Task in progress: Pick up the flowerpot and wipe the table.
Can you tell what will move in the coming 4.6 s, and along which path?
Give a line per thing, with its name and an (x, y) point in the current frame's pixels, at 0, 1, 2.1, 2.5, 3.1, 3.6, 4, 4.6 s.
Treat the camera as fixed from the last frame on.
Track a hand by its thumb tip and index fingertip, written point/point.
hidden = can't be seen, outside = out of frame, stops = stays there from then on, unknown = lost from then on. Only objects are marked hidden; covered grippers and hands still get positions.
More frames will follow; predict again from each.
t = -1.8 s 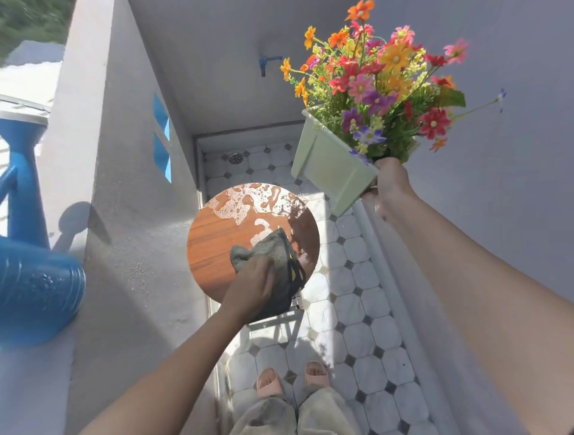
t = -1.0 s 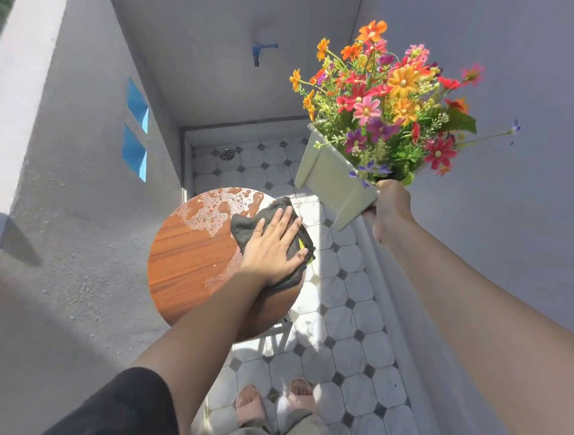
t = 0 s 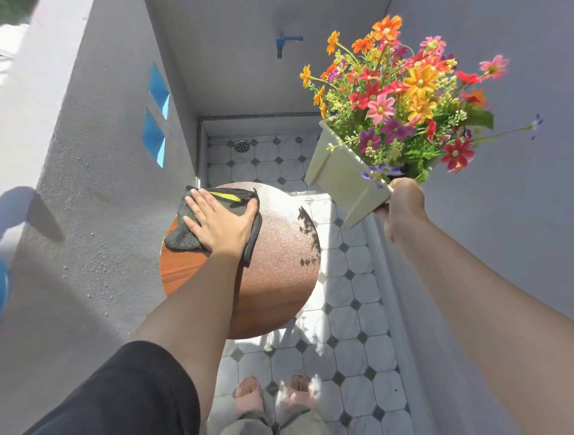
pale planter with colorful flowers: (378, 145) (386, 169) (426, 174) (429, 181) (426, 183) (422, 178) (405, 166) (384, 162)
dark gray and yellow cloth: (215, 222) (208, 309) (277, 301) (249, 293) (255, 303) (291, 232) (217, 201) (185, 287)
left hand: (250, 200)/(196, 191) (239, 291)/(172, 300) (262, 300)/(257, 277) (276, 321)/(286, 291) (283, 327)/(301, 307) (322, 226)/(319, 205) (240, 184)/(226, 169) (211, 281)/(189, 267)
right hand: (387, 193)/(382, 184) (394, 213)/(389, 204) (426, 220)/(416, 203) (428, 228)/(420, 213) (425, 228)/(419, 214) (423, 225)/(421, 213) (412, 214)/(409, 204) (395, 202)/(394, 195)

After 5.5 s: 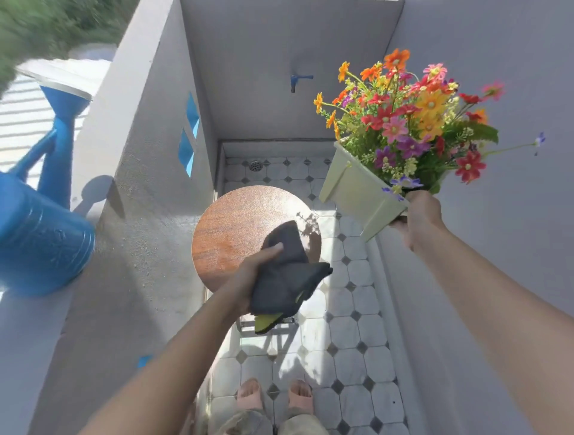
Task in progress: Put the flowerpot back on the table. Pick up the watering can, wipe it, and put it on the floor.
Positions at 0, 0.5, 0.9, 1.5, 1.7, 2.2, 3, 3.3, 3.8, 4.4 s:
pale planter with colorful flowers: (387, 161) (289, 176) (268, 200) (269, 206) (269, 206) (271, 213) stops
dark gray and yellow cloth: (285, 278) (224, 213) (221, 245) (229, 253) (229, 255) (188, 297) (33, 183) outside outside outside
left hand: (282, 239)/(297, 254) (234, 167)/(238, 179) (222, 213)/(226, 222) (227, 224)/(234, 228) (226, 224)/(232, 230) (195, 275)/(180, 265) outside outside outside (16, 173)/outside
right hand: (398, 201)/(392, 195) (325, 199)/(321, 198) (305, 224)/(309, 222) (307, 229)/(304, 225) (310, 226)/(307, 222) (297, 210)/(305, 198) outside outside (32, 166)/(44, 157) (27, 188)/(50, 190)

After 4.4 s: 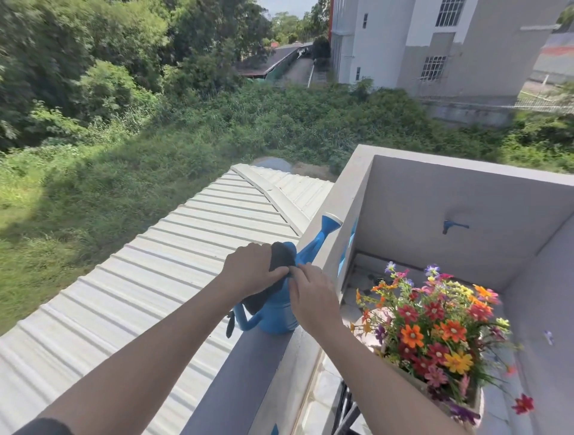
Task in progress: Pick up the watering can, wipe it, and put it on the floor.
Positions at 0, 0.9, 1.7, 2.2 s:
dark gray and yellow cloth: (269, 276) (301, 262) outside outside
blue watering can: (276, 298) (315, 279) outside outside
left hand: (286, 263)/(266, 256) (308, 240)/(292, 244) outside outside
right hand: (291, 274)/(289, 275) (326, 263)/(347, 238) outside outside

